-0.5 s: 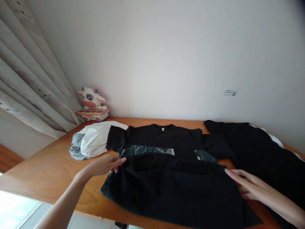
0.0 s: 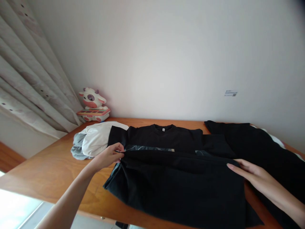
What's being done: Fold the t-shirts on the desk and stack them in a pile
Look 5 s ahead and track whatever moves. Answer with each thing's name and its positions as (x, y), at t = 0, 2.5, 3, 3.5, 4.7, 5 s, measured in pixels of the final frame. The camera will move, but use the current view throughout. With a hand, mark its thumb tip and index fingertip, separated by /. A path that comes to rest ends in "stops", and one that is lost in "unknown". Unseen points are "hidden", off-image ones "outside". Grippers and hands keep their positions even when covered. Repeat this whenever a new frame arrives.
left hand: (127, 156)/(123, 155) (120, 139)/(120, 139) (134, 155)/(133, 147) (129, 153)/(125, 157) (117, 170)/(117, 169) (116, 142)/(110, 140)
right hand: (228, 164)/(228, 165) (239, 164)/(235, 161) (224, 171)/(222, 169) (223, 161)/(218, 164) (224, 176)/(223, 175) (208, 163)/(207, 157)

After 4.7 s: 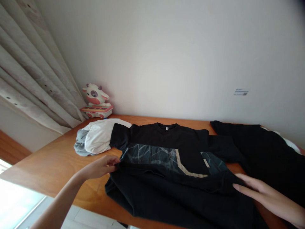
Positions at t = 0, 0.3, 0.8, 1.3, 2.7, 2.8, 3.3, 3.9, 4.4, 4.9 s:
black t-shirt with patterned chest band: (173, 170) (170, 171) (165, 167) (162, 165) (173, 164) (172, 164) (172, 167) (168, 165) stops
left hand: (120, 169)/(119, 167) (119, 140)/(112, 137) (122, 131)/(122, 132) (147, 142)/(148, 143) (155, 140)/(152, 133) stops
right hand: (233, 181)/(231, 180) (216, 166)/(214, 159) (172, 154)/(170, 153) (161, 138)/(161, 139) (166, 143)/(165, 142) (178, 139)/(177, 139) (231, 147)/(236, 147) (191, 159)/(189, 150) (186, 141)/(187, 133) (178, 140)/(178, 144)

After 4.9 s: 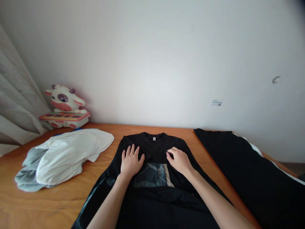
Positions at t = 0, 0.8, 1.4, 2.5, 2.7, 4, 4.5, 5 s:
black t-shirt with patterned chest band: (154, 184) (154, 184) (154, 184) (154, 184) (158, 188) (160, 194) (161, 193) (164, 168)
left hand: (142, 155)/(138, 147) (144, 153)/(136, 145) (145, 154)/(141, 150) (107, 209)/(108, 181) (103, 209)/(102, 198) (91, 190)/(92, 189) (64, 224)/(73, 207) (116, 127)/(114, 126)
right hand: (166, 153)/(165, 157) (169, 150)/(174, 143) (169, 154)/(171, 151) (217, 219)/(209, 199) (218, 218)/(220, 216) (232, 200)/(230, 200) unknown

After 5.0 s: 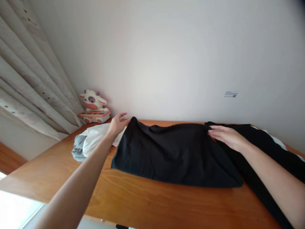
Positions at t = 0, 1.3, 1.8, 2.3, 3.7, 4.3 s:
black t-shirt with patterned chest band: (172, 154) (168, 160) (165, 181) (166, 178) (163, 173) (163, 173)
left hand: (131, 119)/(129, 118) (115, 160)/(111, 166) (129, 146)/(121, 153) (129, 134)/(127, 134) (141, 143)/(137, 137) (150, 148)/(148, 152)
right hand: (206, 131)/(207, 129) (225, 179)/(227, 177) (206, 151)/(209, 157) (203, 138)/(205, 139) (186, 143)/(190, 139) (175, 149)/(182, 155)

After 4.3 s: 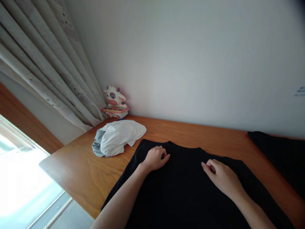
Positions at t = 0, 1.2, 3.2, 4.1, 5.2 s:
black t-shirt with patterned chest band: (183, 190) (205, 190) outside stops
white t-shirt with dark print: (119, 135) (119, 135) (119, 135) (119, 135) (184, 164)
right hand: (203, 163)/(213, 174) (278, 212)/(272, 204) outside (188, 168)/(190, 159) unknown

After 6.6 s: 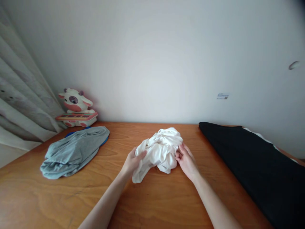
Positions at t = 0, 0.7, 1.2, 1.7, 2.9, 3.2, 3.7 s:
white t-shirt with dark print: (160, 151) (164, 155) (162, 155) (163, 157) (159, 159) (160, 159) (164, 161)
left hand: (148, 150)/(147, 147) (128, 140)/(130, 141) (152, 165)/(150, 151) (174, 201)/(181, 180) (119, 142)/(118, 145) (122, 144)/(115, 136) (150, 157)/(145, 162)
right hand: (178, 147)/(179, 144) (191, 145)/(194, 144) (170, 162)/(175, 148) (170, 153)/(172, 146) (198, 150)/(198, 144) (184, 150)/(185, 148) (177, 157)/(176, 149)

